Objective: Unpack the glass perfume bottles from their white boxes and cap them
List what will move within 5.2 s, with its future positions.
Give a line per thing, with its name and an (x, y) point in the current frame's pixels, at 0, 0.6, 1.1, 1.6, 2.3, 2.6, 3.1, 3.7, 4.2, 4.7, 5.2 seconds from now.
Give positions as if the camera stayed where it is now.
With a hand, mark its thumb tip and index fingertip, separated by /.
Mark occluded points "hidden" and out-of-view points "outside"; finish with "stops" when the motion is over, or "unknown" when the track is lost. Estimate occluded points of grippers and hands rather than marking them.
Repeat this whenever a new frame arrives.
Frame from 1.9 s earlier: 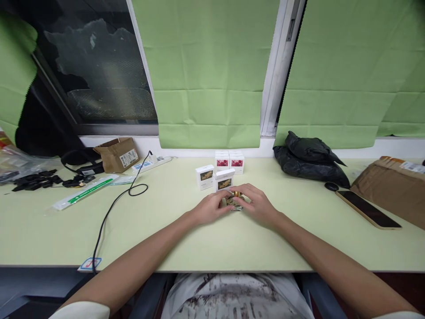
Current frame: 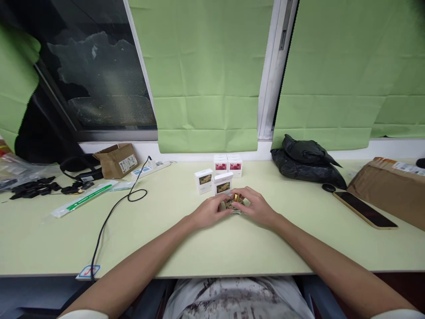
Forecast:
glass perfume bottle with gold cap: (234, 204) (235, 203) (234, 204) (251, 181) (240, 190) (238, 191) (234, 193) (235, 189) (233, 190) (235, 186) (235, 184)
white box with yellow picture: (223, 183) (223, 183) (222, 187) (230, 191) (233, 197) (233, 198) (232, 201) (235, 202) stops
left hand: (234, 211)/(233, 203) (220, 191)/(217, 188) (218, 191)/(215, 177) (218, 195)/(224, 190) (221, 199)/(229, 195) (222, 200)/(228, 195) (225, 204)/(230, 192) (235, 203)/(233, 197) (235, 202)/(234, 195) stops
right hand: (235, 204)/(231, 193) (234, 207)/(234, 198) (234, 209)/(237, 204) (250, 183)/(253, 180) (242, 194)/(242, 186) (241, 195)/(241, 186) (239, 197)/(236, 189) (244, 189)/(241, 178) (241, 189)/(237, 181) (237, 200)/(237, 177) (238, 197)/(236, 178)

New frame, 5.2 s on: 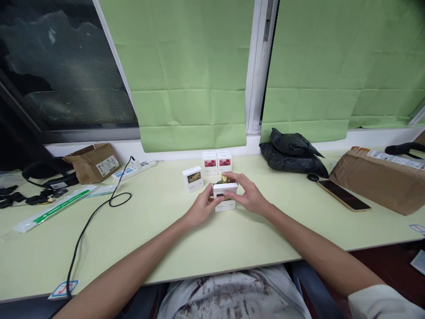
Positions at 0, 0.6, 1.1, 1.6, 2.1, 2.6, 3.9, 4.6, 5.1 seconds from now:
left hand: (224, 196)/(224, 190) (224, 196)/(225, 188) (224, 195)/(224, 188) (224, 196)/(224, 190) (224, 197)/(224, 192) (221, 202)/(219, 194) (220, 199)/(218, 194) (216, 197)/(211, 189) (217, 196)/(215, 186)
right hand: (228, 194)/(224, 175) (226, 197)/(223, 177) (226, 197)/(223, 181) (226, 197)/(224, 185) (226, 198)/(225, 187) (227, 201)/(224, 194) (222, 205)/(220, 189) (226, 203)/(226, 198) (226, 199)/(225, 189)

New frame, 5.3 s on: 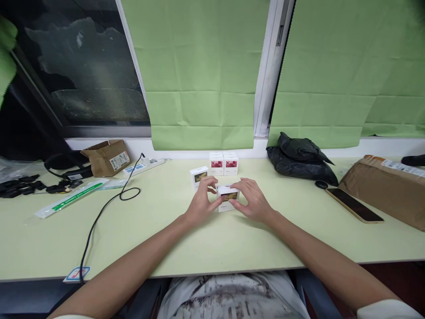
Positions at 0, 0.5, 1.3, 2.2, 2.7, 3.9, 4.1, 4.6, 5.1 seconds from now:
white box with yellow picture: (227, 198) (228, 199) (229, 199) (228, 203) (226, 206) (227, 201) (228, 201) (227, 197) (234, 189)
left hand: (223, 197)/(218, 184) (223, 196)/(223, 189) (223, 200)/(221, 197) (235, 215)/(234, 189) (235, 216)/(235, 194) (235, 219)/(233, 187) (231, 207)/(231, 187) (223, 196)/(225, 187) (205, 180)/(189, 167)
right hand: (231, 201)/(230, 189) (233, 200)/(230, 188) (236, 193)/(237, 182) (240, 189)/(235, 189) (238, 190)/(235, 192) (230, 196)/(231, 190) (233, 189)/(233, 188) (233, 194)/(232, 187) (239, 186)/(239, 178)

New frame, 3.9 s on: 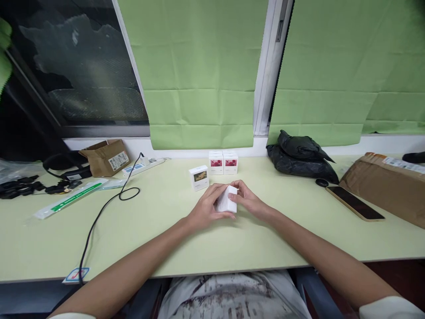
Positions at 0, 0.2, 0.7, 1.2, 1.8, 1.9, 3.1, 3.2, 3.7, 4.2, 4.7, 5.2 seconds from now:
white box with yellow picture: (227, 200) (228, 200) (227, 196) (234, 188) (236, 182) (235, 182) (234, 182) (233, 181) (230, 171) stops
white box with yellow picture: (199, 178) (199, 178) (199, 178) (199, 178) (210, 181) (212, 182) (215, 182) (215, 181) (215, 171) (216, 169) stops
left hand: (236, 218)/(233, 186) (231, 207)/(231, 186) (223, 195)/(225, 186) (205, 180)/(189, 166) (206, 180)/(201, 173) (208, 181)/(204, 174) (211, 185)/(208, 184) (212, 185)/(209, 182) (213, 183)/(211, 174) (214, 182)/(214, 177) (215, 180)/(214, 175) (216, 180)/(217, 178)
right hand: (230, 195)/(231, 189) (233, 188)/(233, 187) (233, 193)/(232, 186) (239, 185)/(239, 177) (239, 187)/(239, 183) (238, 187)/(238, 183) (239, 187)/(240, 183) (239, 186)/(241, 181) (238, 180)/(237, 175) (234, 186)/(233, 177) (232, 184)/(232, 175) (233, 181)/(231, 176)

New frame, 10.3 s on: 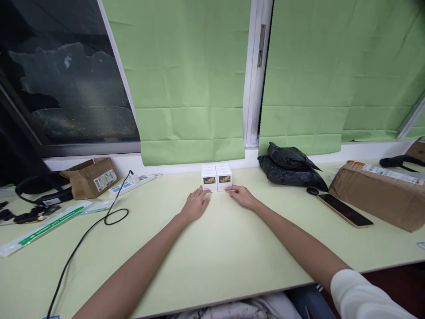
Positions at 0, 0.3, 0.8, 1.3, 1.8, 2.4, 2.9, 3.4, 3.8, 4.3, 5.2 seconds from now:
right hand: (230, 192)/(225, 191) (230, 192)/(225, 191) (230, 192)/(225, 191) (230, 192)/(225, 191) (235, 189)/(233, 193) stops

